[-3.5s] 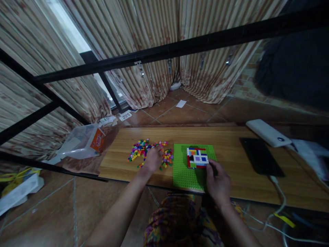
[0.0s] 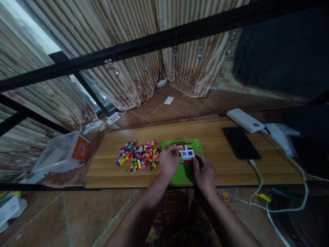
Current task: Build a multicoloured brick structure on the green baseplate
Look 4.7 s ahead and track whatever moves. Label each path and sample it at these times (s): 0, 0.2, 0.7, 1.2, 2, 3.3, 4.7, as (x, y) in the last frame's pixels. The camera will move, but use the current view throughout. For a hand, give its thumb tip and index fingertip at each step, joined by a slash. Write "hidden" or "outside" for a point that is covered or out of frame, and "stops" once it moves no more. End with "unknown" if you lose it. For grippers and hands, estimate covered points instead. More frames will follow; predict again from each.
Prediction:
small blue brick: hidden hidden hidden hidden hidden (164, 158) (156, 164)
left hand: (176, 152)/(180, 151) (176, 152)/(179, 150) (177, 152)/(179, 151) (162, 162)/(164, 159) (138, 164)/(141, 162) (164, 162)/(164, 162) (156, 166)/(159, 165)
right hand: (195, 159)/(193, 154) (195, 159)/(193, 154) (195, 160)/(194, 155) (195, 161)/(196, 156) (195, 161)/(196, 155) (192, 163)/(191, 156) (164, 172)/(161, 172)

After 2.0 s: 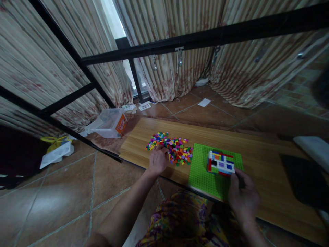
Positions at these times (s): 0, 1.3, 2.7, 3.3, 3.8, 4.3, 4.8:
small blue brick: hidden (198, 158) (187, 161) hidden hidden hidden hidden
left hand: (166, 153)/(169, 153) (197, 162)/(198, 162) (188, 162)/(190, 163) (208, 158)/(212, 160) (208, 157)/(211, 160) (208, 158)/(212, 157) (209, 157)/(212, 156)
right hand: (234, 175)/(233, 169) (233, 176)/(231, 168) (194, 172)/(189, 170) (225, 185)/(220, 182) (226, 185)/(220, 183) (225, 187)/(219, 184) (223, 187)/(217, 185)

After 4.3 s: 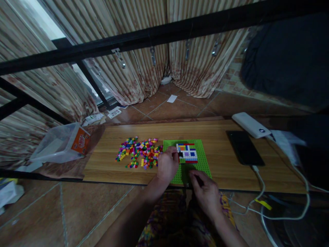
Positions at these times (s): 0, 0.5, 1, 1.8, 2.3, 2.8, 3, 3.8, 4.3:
left hand: (176, 154)/(179, 151) (177, 152)/(179, 150) (175, 152)/(179, 150) (178, 159)/(183, 148) (175, 159)/(178, 142) (180, 165)/(182, 145) (183, 168)/(182, 147) (125, 163)/(123, 155) (119, 164)/(118, 154)
right hand: (192, 175)/(189, 174) (191, 176)/(187, 175) (191, 176)/(187, 175) (190, 177)/(187, 175) (190, 177)/(186, 175) (190, 178)/(187, 176) (189, 179)/(188, 176) (138, 145)/(137, 145) (140, 146)/(139, 147)

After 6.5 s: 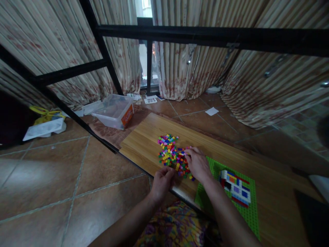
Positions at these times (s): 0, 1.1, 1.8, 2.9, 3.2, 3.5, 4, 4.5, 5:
small white brick: hidden hidden hidden (229, 183) (236, 187) hidden hidden hidden hidden
left hand: (176, 170)/(175, 175) (178, 169)/(177, 175) (193, 182)/(193, 186) (225, 193)/(226, 186) (226, 197)/(226, 188) (226, 198)/(228, 188) (230, 197)/(228, 189) (204, 173)/(214, 184) (220, 191)/(217, 191)
right hand: (187, 155)/(183, 153) (186, 155)/(182, 155) (194, 180)/(189, 178) (235, 190)/(230, 178) (242, 193)/(239, 184) (242, 189)/(246, 182) (236, 187)/(245, 180) (222, 199)/(217, 191) (228, 200)/(223, 196)

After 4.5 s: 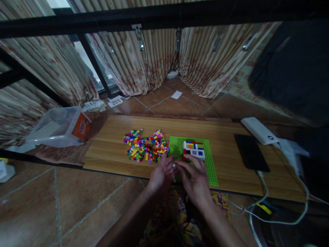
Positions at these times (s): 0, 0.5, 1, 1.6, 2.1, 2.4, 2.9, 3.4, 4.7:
left hand: (164, 153)/(176, 158) (177, 163)/(181, 162) (186, 168)/(186, 157) (188, 170)/(188, 156) (189, 176)/(188, 155) (169, 164)/(169, 151) (143, 148)/(147, 146) (134, 148)/(138, 147) (142, 149)/(144, 147)
right hand: (182, 168)/(178, 163) (187, 166)/(184, 165) (188, 154)/(187, 157) (194, 159)/(189, 155) (195, 165)/(189, 157) (196, 166)/(190, 156) (184, 173)/(182, 162) (176, 181)/(172, 176) (178, 182)/(173, 178)

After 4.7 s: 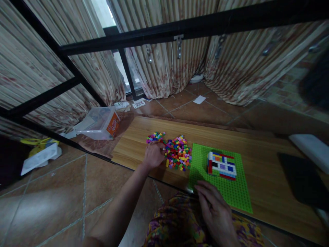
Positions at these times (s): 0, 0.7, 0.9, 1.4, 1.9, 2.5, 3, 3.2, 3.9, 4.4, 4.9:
small magenta brick: hidden (180, 161) (190, 177) (176, 176) hidden hidden hidden hidden hidden hidden hidden
small purple brick: hidden hidden hidden hidden hidden (155, 149) (156, 155) (160, 157) hidden hidden hidden
left hand: (163, 151)/(165, 150) (179, 161)/(180, 164) (189, 177)/(187, 179) (175, 176)/(174, 178) (144, 159)/(147, 158) (148, 157)/(149, 157) (156, 155)/(158, 160) (160, 159)/(160, 163) (162, 163)/(163, 163) (166, 158)/(167, 160) (166, 155)/(167, 158)
right hand: (201, 195)/(195, 188) (193, 185)/(192, 177) (187, 181)/(186, 177) (178, 175)/(176, 176) (162, 148)/(159, 148) (155, 151)/(154, 152) (156, 155)/(157, 155) (159, 160)/(160, 160) (185, 149)/(181, 151) (182, 151)/(179, 151) (180, 153)/(180, 154)

